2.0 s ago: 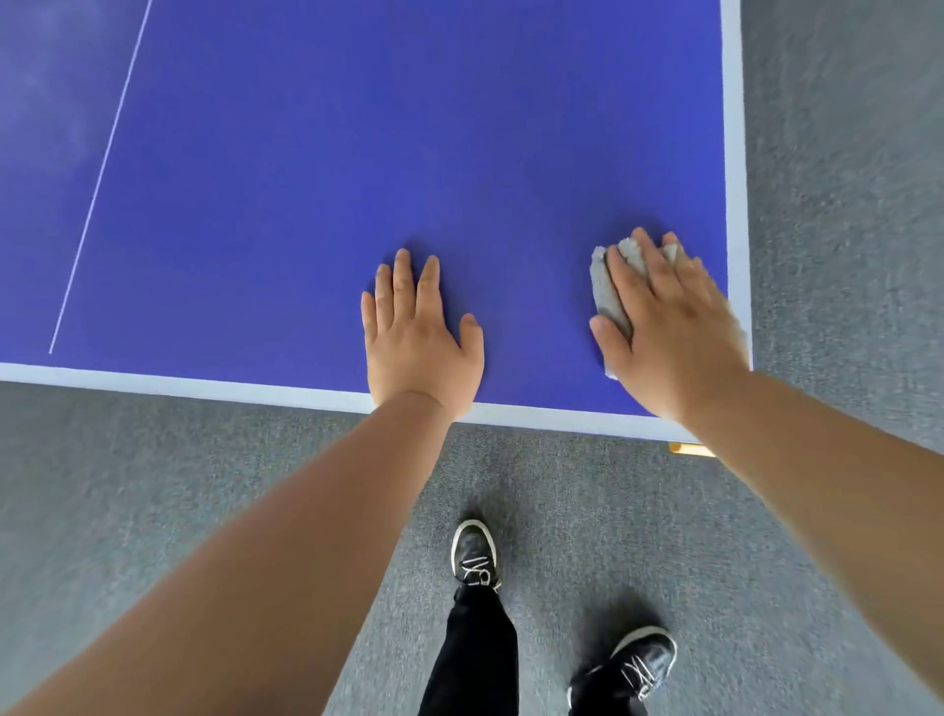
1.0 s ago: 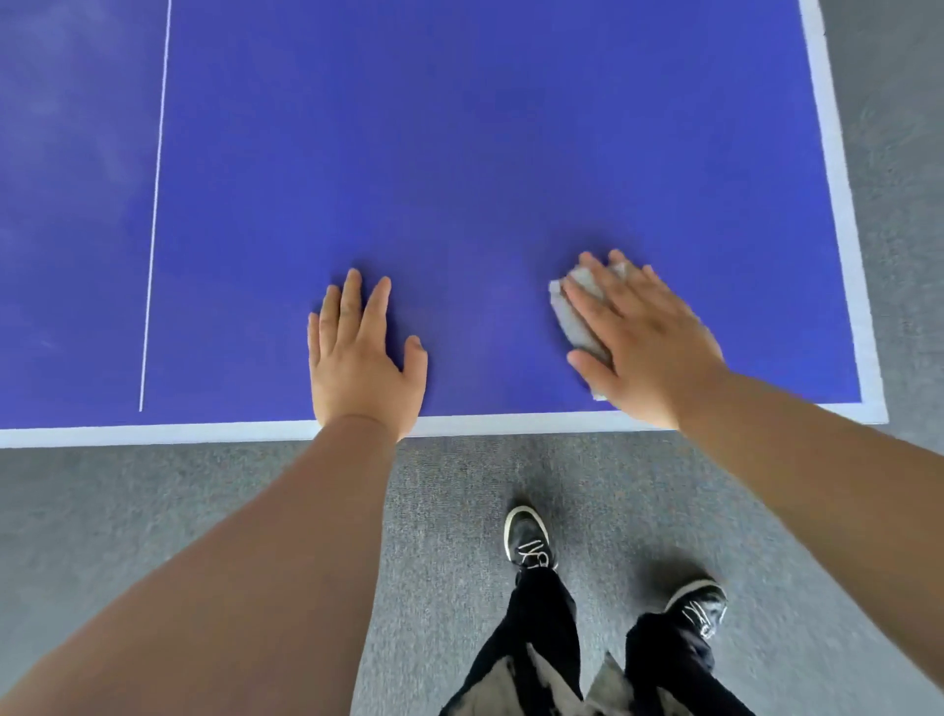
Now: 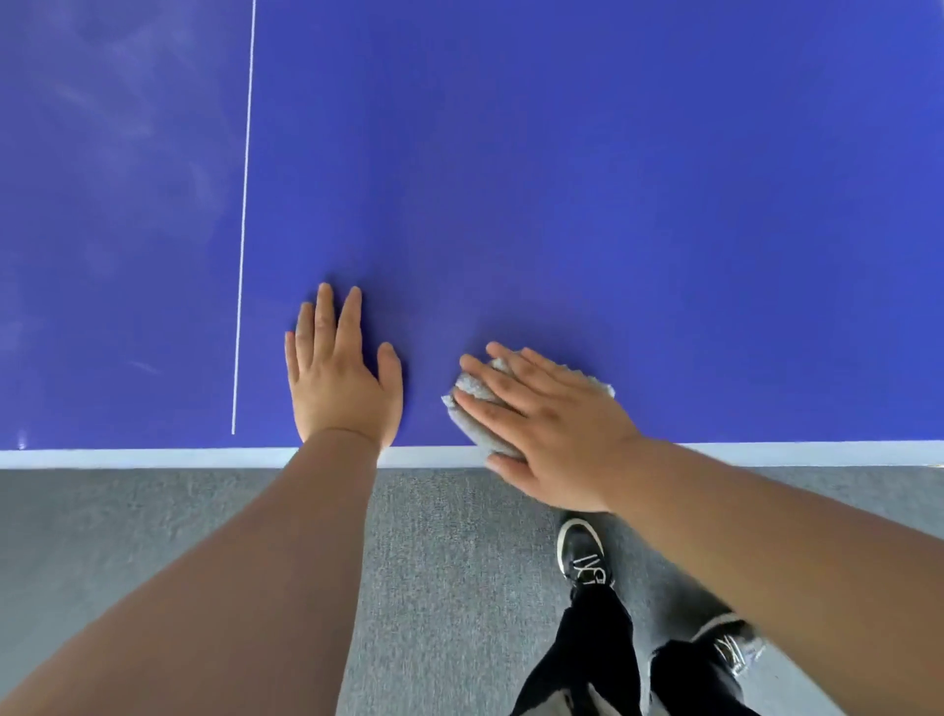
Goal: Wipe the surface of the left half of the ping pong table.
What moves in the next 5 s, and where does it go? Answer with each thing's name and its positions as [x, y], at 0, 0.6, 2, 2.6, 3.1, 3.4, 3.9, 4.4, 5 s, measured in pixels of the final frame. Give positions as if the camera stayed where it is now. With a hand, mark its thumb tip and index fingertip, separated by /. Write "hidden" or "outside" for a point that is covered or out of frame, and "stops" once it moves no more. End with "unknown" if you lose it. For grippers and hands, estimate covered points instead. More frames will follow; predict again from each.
gray cleaning cloth: [516, 410] [478, 421] [415, 326] [292, 380] [280, 281] [306, 397] [306, 399] [218, 421] [200, 395]
left hand: [381, 348]/[347, 296] [382, 347]/[349, 294] [233, 342]/[222, 292] [217, 339]/[221, 288] [211, 340]/[224, 291] [212, 340]/[222, 290] [126, 368]/[117, 313] stops
right hand: [495, 451]/[471, 384] [451, 460]/[434, 393] [366, 337]/[395, 277] [261, 400]/[258, 341] [244, 292]/[249, 243] [284, 428]/[271, 375] [282, 434]/[275, 373] [174, 433]/[196, 371] [163, 408]/[179, 352]

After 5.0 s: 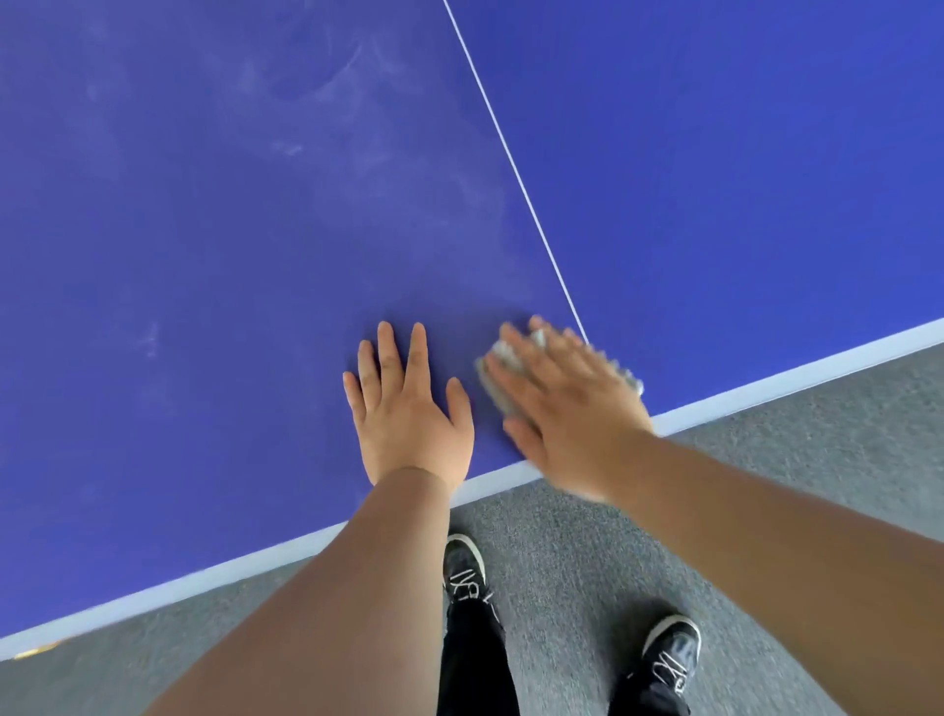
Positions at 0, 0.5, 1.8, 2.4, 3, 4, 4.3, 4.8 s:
gray cleaning cloth: [549, 387] [565, 369] [522, 211] [499, 174] [451, 237] [569, 332] [436, 417] [433, 416]
left hand: [449, 384]/[412, 333] [352, 320]/[323, 281] [335, 298]/[294, 254] [330, 296]/[296, 255] [326, 294]/[293, 254] [338, 297]/[297, 254] [339, 297]/[296, 254] [332, 333]/[333, 276]
right hand: [515, 413]/[500, 354] [535, 378]/[539, 314] [479, 210]/[515, 162] [457, 173]/[485, 126] [407, 241]/[428, 194] [530, 321]/[573, 278] [402, 422]/[425, 367] [399, 419]/[427, 364]

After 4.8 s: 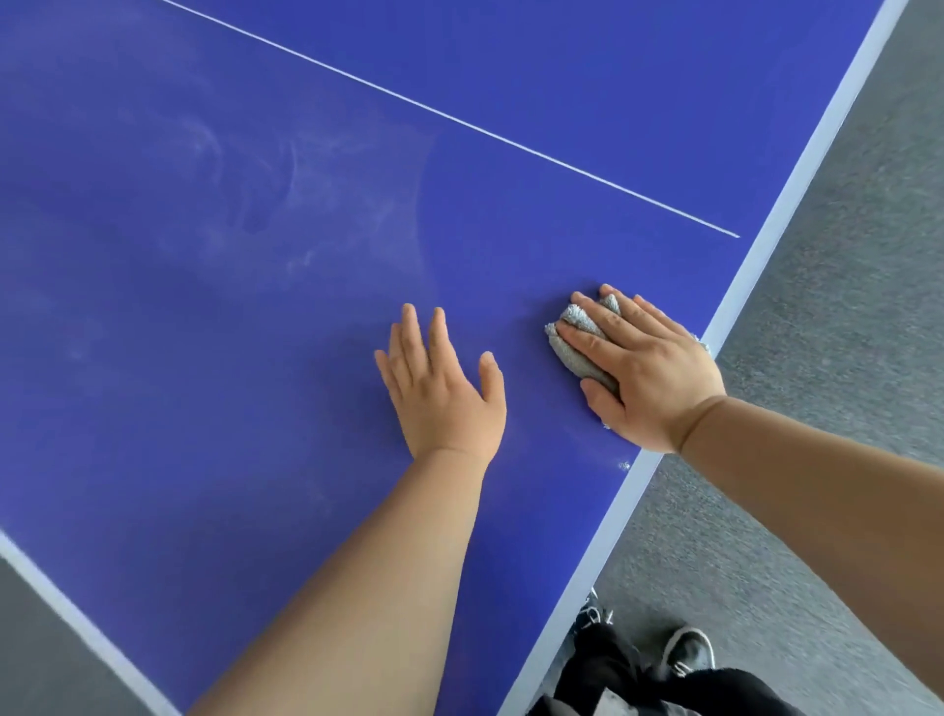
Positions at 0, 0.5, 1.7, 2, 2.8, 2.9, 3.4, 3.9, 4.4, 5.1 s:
gray cleaning cloth: [612, 351] [636, 305] [656, 308] [580, 464] [593, 322] [589, 328] [611, 402] [493, 584] [466, 641] [481, 628]
left hand: [480, 354]/[434, 317] [465, 392]/[429, 340] [462, 389]/[428, 336] [463, 390]/[428, 337] [460, 391]/[430, 337] [460, 392]/[429, 337] [467, 391]/[430, 334] [402, 535]/[390, 472] [403, 559]/[399, 482] [400, 556]/[396, 480]
right hand: [588, 375]/[567, 322] [626, 322]/[604, 287] [619, 341]/[619, 271] [554, 497]/[535, 437] [559, 343]/[561, 285] [550, 344]/[557, 291] [578, 418]/[593, 362] [474, 619]/[468, 552] [432, 679]/[430, 602] [456, 661]/[447, 592]

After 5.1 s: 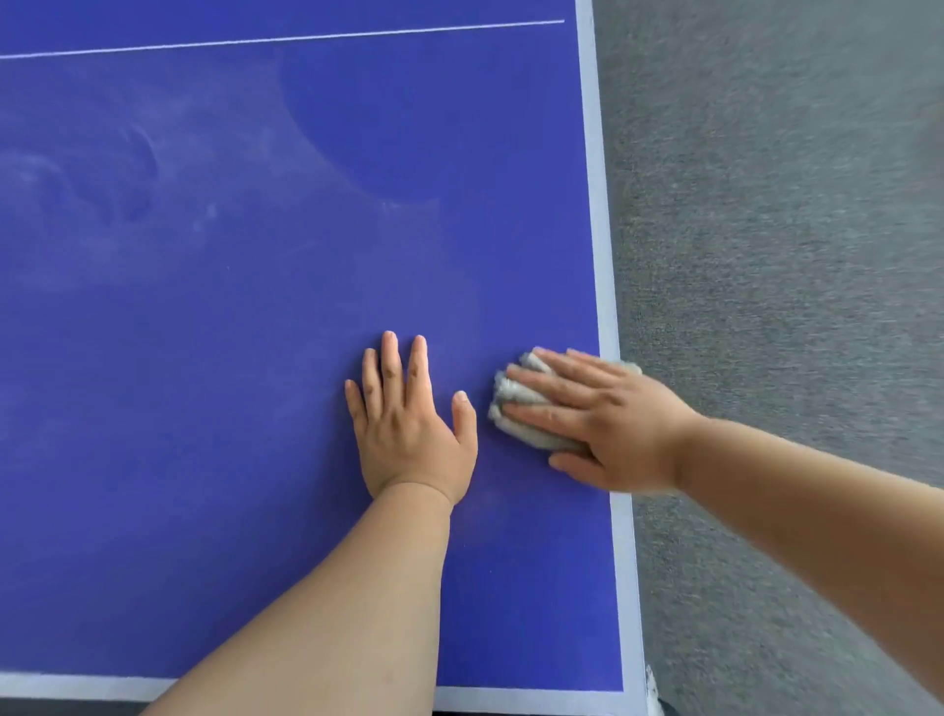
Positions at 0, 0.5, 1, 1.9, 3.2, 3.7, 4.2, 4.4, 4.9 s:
gray cleaning cloth: [555, 403] [576, 536] [549, 514] [551, 524] [567, 523] [582, 518] [552, 500] [492, 550] [506, 484]
left hand: [453, 395]/[411, 343] [455, 395]/[413, 343] [455, 395]/[413, 341] [428, 573]/[402, 498] [427, 576]/[399, 497] [414, 571]/[398, 499] [410, 566]/[399, 497] [402, 585]/[400, 502] [321, 515]/[300, 445]
right hand: [551, 447]/[510, 395] [574, 578]/[529, 533] [525, 549]/[503, 485] [527, 558]/[510, 496] [528, 549]/[524, 483] [531, 538]/[540, 469] [511, 521]/[516, 454] [452, 584]/[442, 517] [451, 501]/[470, 433]

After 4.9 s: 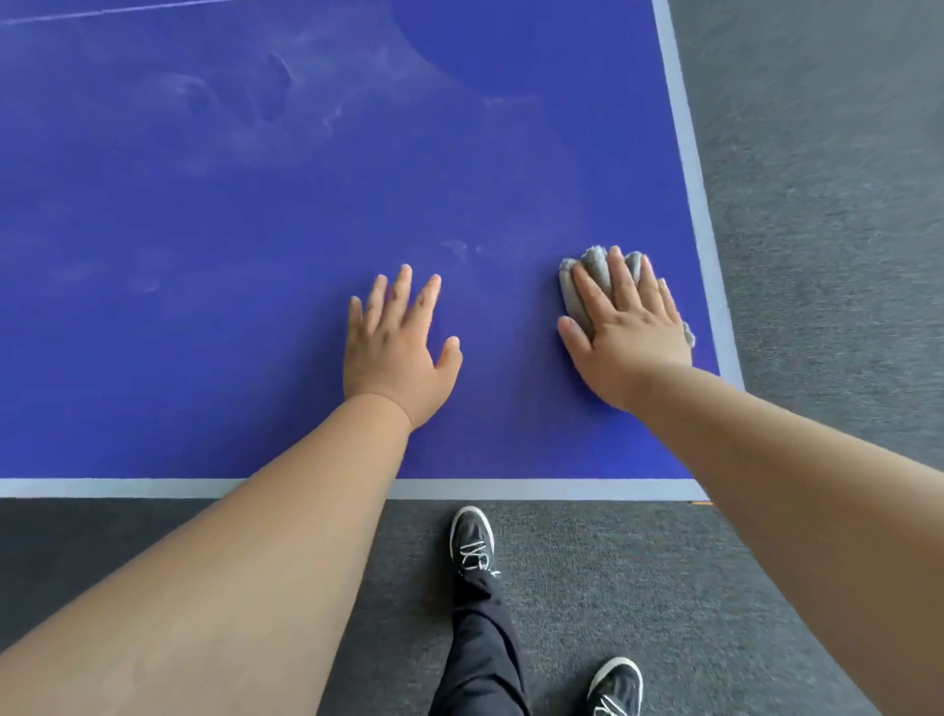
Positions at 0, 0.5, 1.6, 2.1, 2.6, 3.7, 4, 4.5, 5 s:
gray cleaning cloth: [615, 304] [592, 307] [617, 285] [559, 275] [529, 223] [493, 138] [485, 100] [514, 205] [513, 198]
left hand: [447, 339]/[426, 280] [435, 338]/[419, 282] [438, 307]/[414, 254] [442, 202]/[394, 177] [436, 203]/[391, 182] [433, 205]/[391, 184] [432, 202]/[391, 182] [434, 199]/[394, 184] [379, 282]/[364, 233]
right hand: [567, 319]/[578, 268] [559, 330]/[566, 275] [584, 305]/[602, 245] [541, 308]/[530, 254] [520, 253]/[498, 205] [488, 166]/[460, 140] [471, 114]/[451, 92] [505, 232]/[477, 205] [505, 221]/[486, 192]

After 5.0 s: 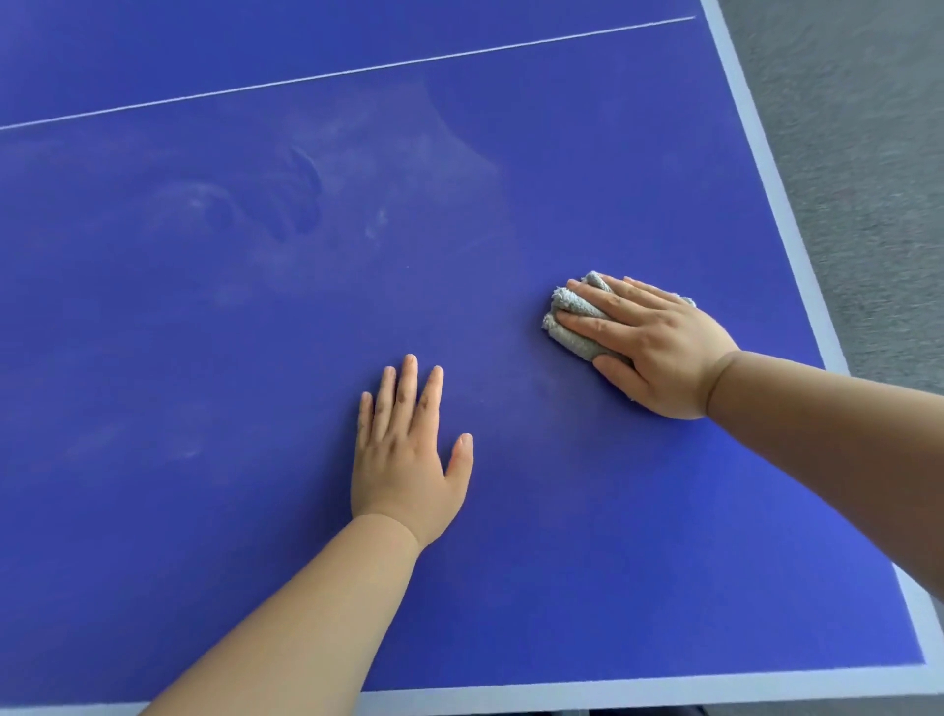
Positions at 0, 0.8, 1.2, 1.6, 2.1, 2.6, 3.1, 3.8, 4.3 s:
gray cleaning cloth: [605, 320] [569, 334] [548, 458] [537, 657] [527, 681] [508, 630] [530, 354] [509, 354] [540, 356]
left hand: [461, 432]/[432, 367] [455, 436]/[439, 372] [454, 436]/[438, 372] [451, 437]/[438, 376] [430, 432]/[429, 380] [423, 429]/[425, 379] [425, 426]/[423, 381] [426, 426]/[423, 383] [419, 390]/[397, 342]
right hand: [599, 350]/[567, 311] [557, 362]/[527, 312] [556, 493]/[503, 444] [544, 702]/[477, 666] outside/[461, 689] [508, 663]/[450, 620] [511, 376]/[495, 315] [500, 389]/[470, 332] [529, 386]/[507, 329]

